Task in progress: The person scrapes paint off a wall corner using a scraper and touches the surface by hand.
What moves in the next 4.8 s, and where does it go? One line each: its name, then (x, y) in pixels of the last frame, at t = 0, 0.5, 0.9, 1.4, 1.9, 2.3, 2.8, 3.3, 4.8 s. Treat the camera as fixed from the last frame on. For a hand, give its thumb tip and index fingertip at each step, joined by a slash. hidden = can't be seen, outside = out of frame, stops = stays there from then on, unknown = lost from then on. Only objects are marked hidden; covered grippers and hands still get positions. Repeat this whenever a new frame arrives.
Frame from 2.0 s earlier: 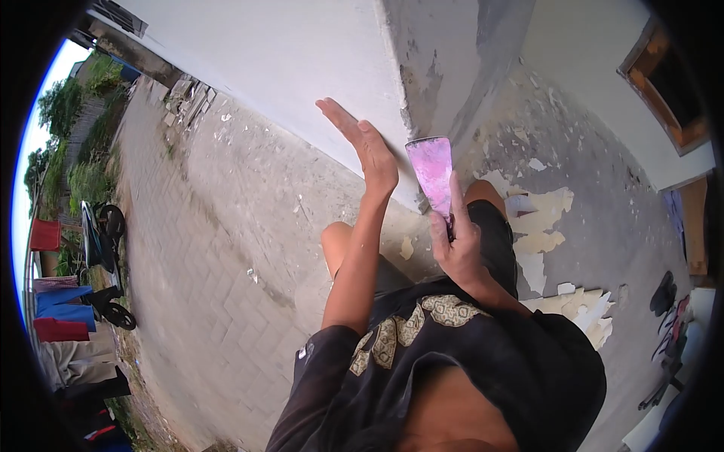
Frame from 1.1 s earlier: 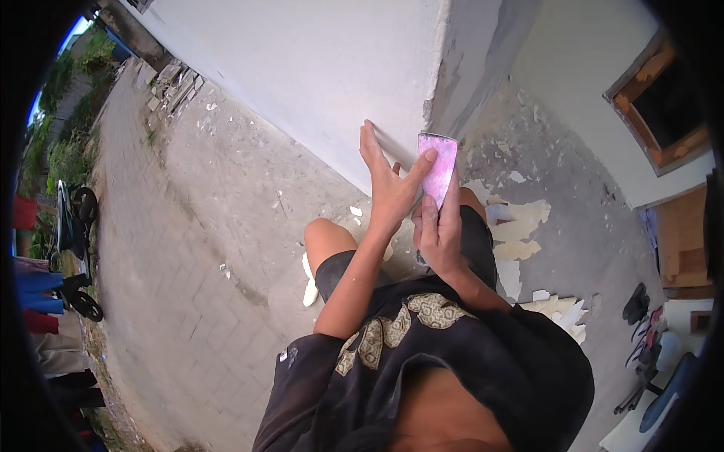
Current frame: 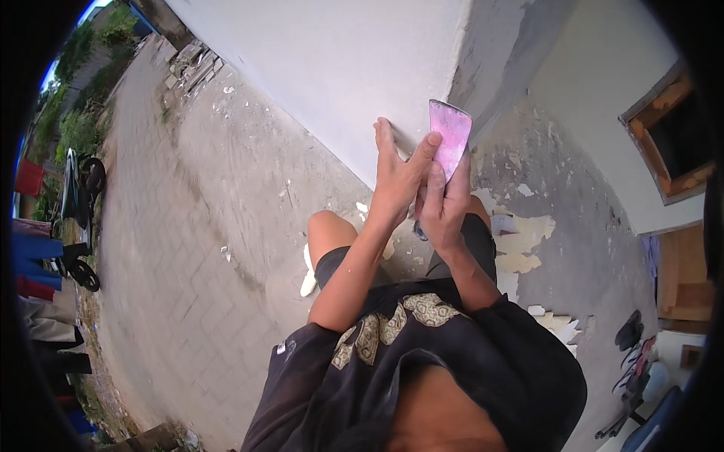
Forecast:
pink-bladed paint scraper: (446, 160) (437, 200) (438, 190) (431, 176) (440, 206) (457, 193) (481, 146) (466, 146) (440, 186)
left hand: (435, 140)/(386, 129) (440, 166)/(379, 125) (439, 151)/(380, 126) (429, 137)/(382, 128) (406, 149)/(378, 125) (425, 158)/(382, 125) (425, 163)/(383, 122) (401, 172)/(383, 123) (410, 159)/(384, 117)
right hand: (439, 165)/(444, 134) (432, 207)/(427, 184) (431, 195)/(419, 191) (421, 182)/(412, 175) (441, 216)/(436, 194) (461, 199)/(453, 176) (490, 150)/(486, 138) (479, 142)/(483, 140) (440, 198)/(445, 153)

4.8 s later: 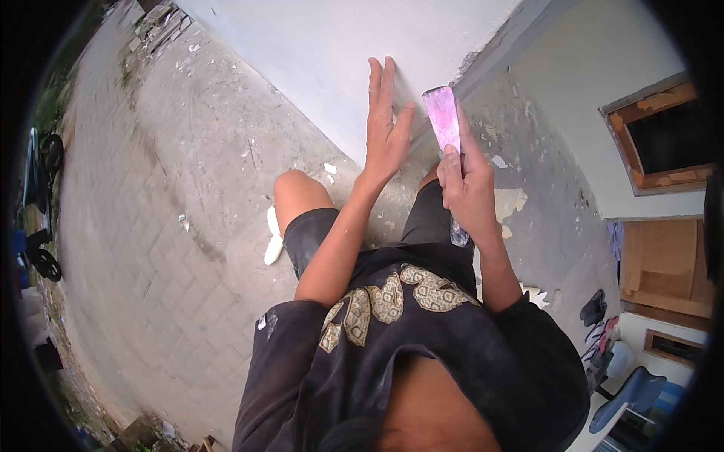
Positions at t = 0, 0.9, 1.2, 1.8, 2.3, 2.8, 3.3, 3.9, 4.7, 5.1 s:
pink-bladed paint scraper: (449, 140) (470, 147) (459, 136) (461, 129) (461, 133) (482, 118) (476, 117) (480, 109) (484, 107) (484, 114)
left hand: (415, 109)/(391, 62) (458, 65)/(423, 6) outside outside outside outside outside unknown
right hand: (448, 153)/(457, 107) (465, 172)/(476, 145) (453, 162)/(463, 134) (457, 155)/(465, 126) (457, 160)/(468, 130) (481, 147)/(490, 109) (472, 144)/(481, 111) (478, 133)/(483, 105) (486, 134)/(487, 103) (487, 135)/(490, 104)

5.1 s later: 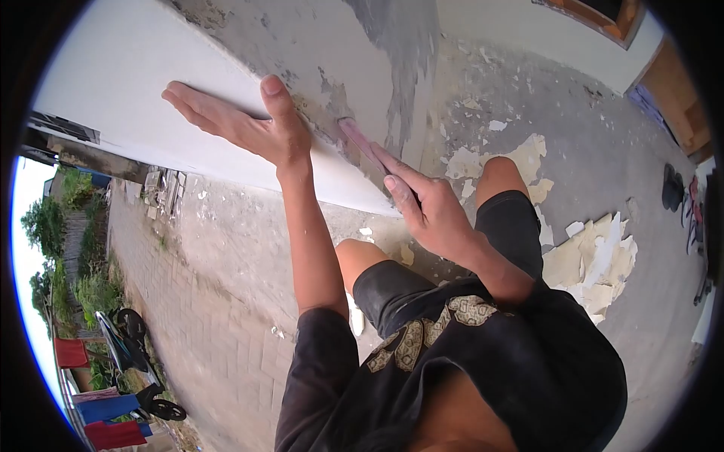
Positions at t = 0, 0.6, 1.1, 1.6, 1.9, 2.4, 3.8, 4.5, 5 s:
pink-bladed paint scraper: (376, 157) (374, 144) (373, 138) (373, 142) (372, 138) (374, 144) (376, 158) (377, 145) (380, 141)
right hand: (389, 174)/(378, 139) (389, 171)/(378, 137) (388, 156)/(376, 122) (390, 169)/(377, 135) (388, 163)/(376, 129) (391, 170)/(377, 138) (392, 180)/(381, 149) (393, 171)/(383, 140) (391, 171)/(381, 136)

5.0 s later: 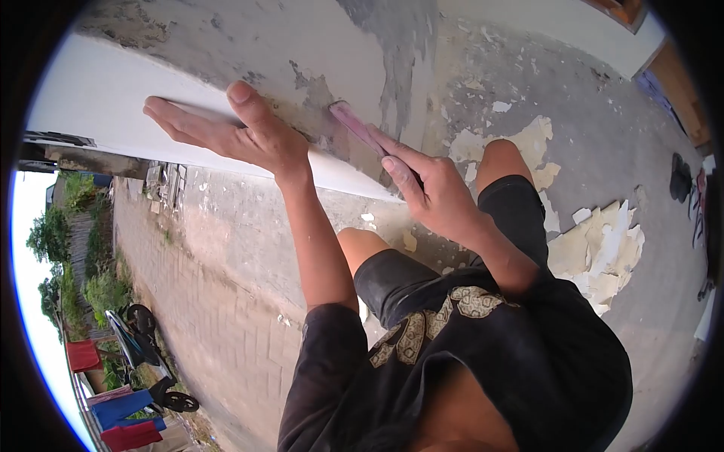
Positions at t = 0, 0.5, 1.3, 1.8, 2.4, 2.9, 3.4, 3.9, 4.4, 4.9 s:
pink-bladed paint scraper: (369, 136) (367, 144) (368, 130) (366, 142) (372, 142) (369, 141) (358, 134) (354, 100) (356, 152) (350, 129)
right hand: (382, 168)/(371, 130) (388, 171)/(375, 136) (386, 160)/(372, 123) (386, 168)/(369, 130) (388, 163)/(373, 124) (387, 162)/(372, 121) (382, 161)/(365, 121) (368, 128)/(361, 88) (372, 178)/(356, 128) (360, 159)/(352, 108)

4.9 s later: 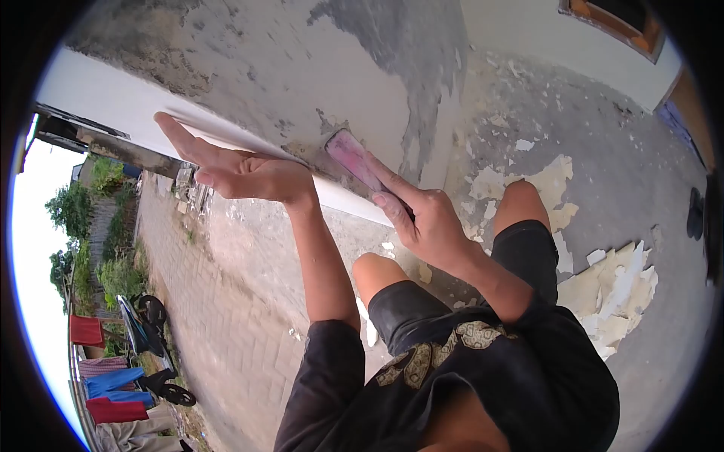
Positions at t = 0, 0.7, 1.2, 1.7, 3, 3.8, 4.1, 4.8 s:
pink-bladed paint scraper: (366, 172) (367, 172) (365, 166) (366, 166) (361, 159) (356, 148) (359, 149) (357, 155)
right hand: (374, 199)/(370, 153) (378, 197)/(370, 152) (376, 186)/(370, 146) (374, 196)/(369, 147) (375, 192)/(364, 151) (375, 182)/(363, 137) (373, 181)/(360, 134) (372, 186)/(360, 141)

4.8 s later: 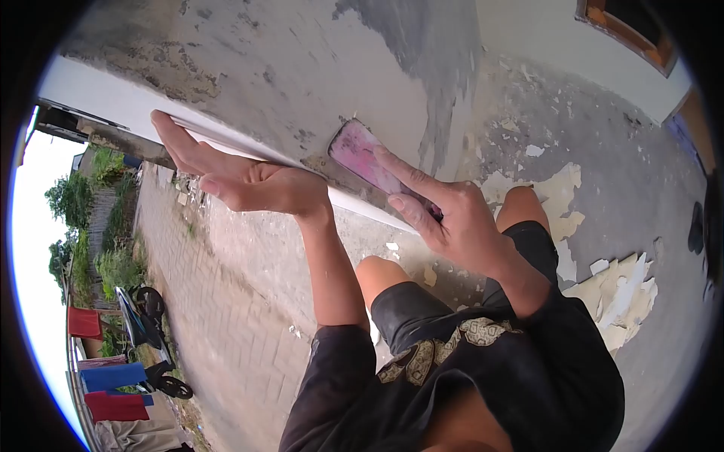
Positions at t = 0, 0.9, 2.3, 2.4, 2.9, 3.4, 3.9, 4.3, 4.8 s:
pink-bladed paint scraper: (382, 169) (381, 168) (378, 167) (378, 141) (381, 129) (384, 108) (393, 101) (395, 134) (400, 193)
right hand: (397, 203)/(386, 154) (394, 202)/(385, 149) (392, 189)/(378, 136) (395, 176)/(383, 128) (398, 167)/(385, 119) (399, 157)/(391, 113) (405, 132)/(395, 91) (409, 168)/(394, 124) (408, 213)/(391, 180)

